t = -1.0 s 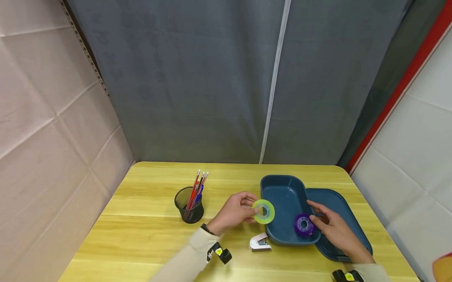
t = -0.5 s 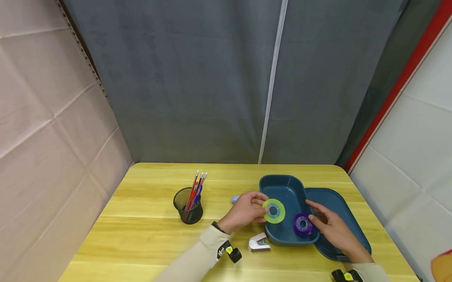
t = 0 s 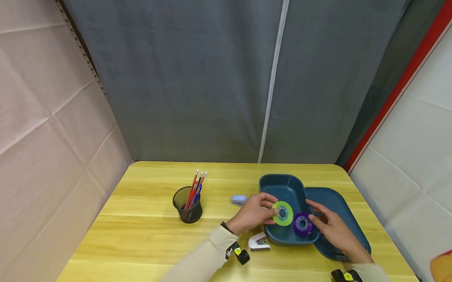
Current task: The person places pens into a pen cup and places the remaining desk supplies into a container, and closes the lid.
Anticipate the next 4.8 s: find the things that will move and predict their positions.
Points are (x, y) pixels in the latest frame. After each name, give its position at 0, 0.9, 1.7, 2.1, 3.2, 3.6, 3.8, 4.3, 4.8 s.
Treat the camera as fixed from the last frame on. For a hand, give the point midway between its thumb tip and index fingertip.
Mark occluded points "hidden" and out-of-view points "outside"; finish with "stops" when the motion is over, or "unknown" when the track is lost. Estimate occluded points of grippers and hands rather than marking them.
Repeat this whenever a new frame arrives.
green tape roll: (282, 213) (284, 226) stops
left hand: (280, 209) (273, 206) (261, 207) (255, 213) (257, 238) (258, 245) (259, 248) (260, 246) (257, 240)

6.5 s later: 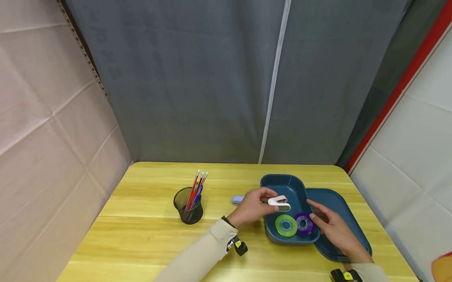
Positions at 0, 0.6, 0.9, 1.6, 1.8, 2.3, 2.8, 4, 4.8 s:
left hand: (279, 204) (282, 199) (279, 197) (265, 193) (262, 192) (251, 191) (241, 192) (239, 202) (239, 202)

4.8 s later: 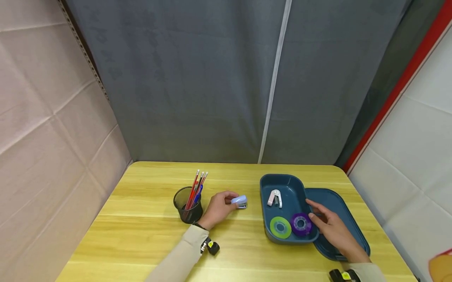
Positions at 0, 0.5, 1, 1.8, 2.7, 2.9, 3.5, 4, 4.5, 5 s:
light blue mini stapler: (239, 202) (239, 202) (239, 199) (254, 193) (274, 200) (279, 201) (287, 203) (287, 213) stops
left hand: (239, 202) (238, 201) (239, 199) (253, 193) (275, 199) (279, 200) (287, 203) (285, 202) (280, 201) (276, 202)

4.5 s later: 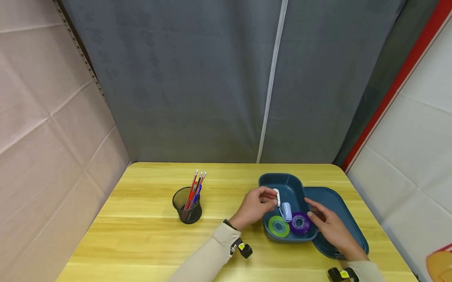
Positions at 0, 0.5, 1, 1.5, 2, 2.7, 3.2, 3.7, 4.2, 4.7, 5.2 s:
dark teal container lid: (334, 220) (334, 220) (334, 220) (334, 220) (334, 220) (334, 222) (335, 221) (336, 218) (337, 214) (335, 204) (330, 197)
left hand: (279, 200) (275, 202) (270, 204) (267, 207) stops
right hand: (307, 208) (308, 207) (326, 204) (344, 207) (353, 213) (355, 215) (355, 213) (357, 206) (351, 200) (347, 184) (340, 176)

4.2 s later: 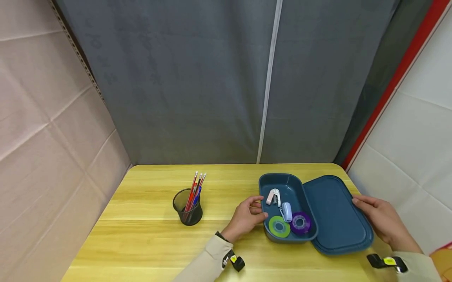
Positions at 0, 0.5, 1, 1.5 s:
dark teal container lid: (336, 214) (334, 203) (328, 197) (322, 195)
right hand: (352, 199) (347, 183) (339, 176) (323, 169)

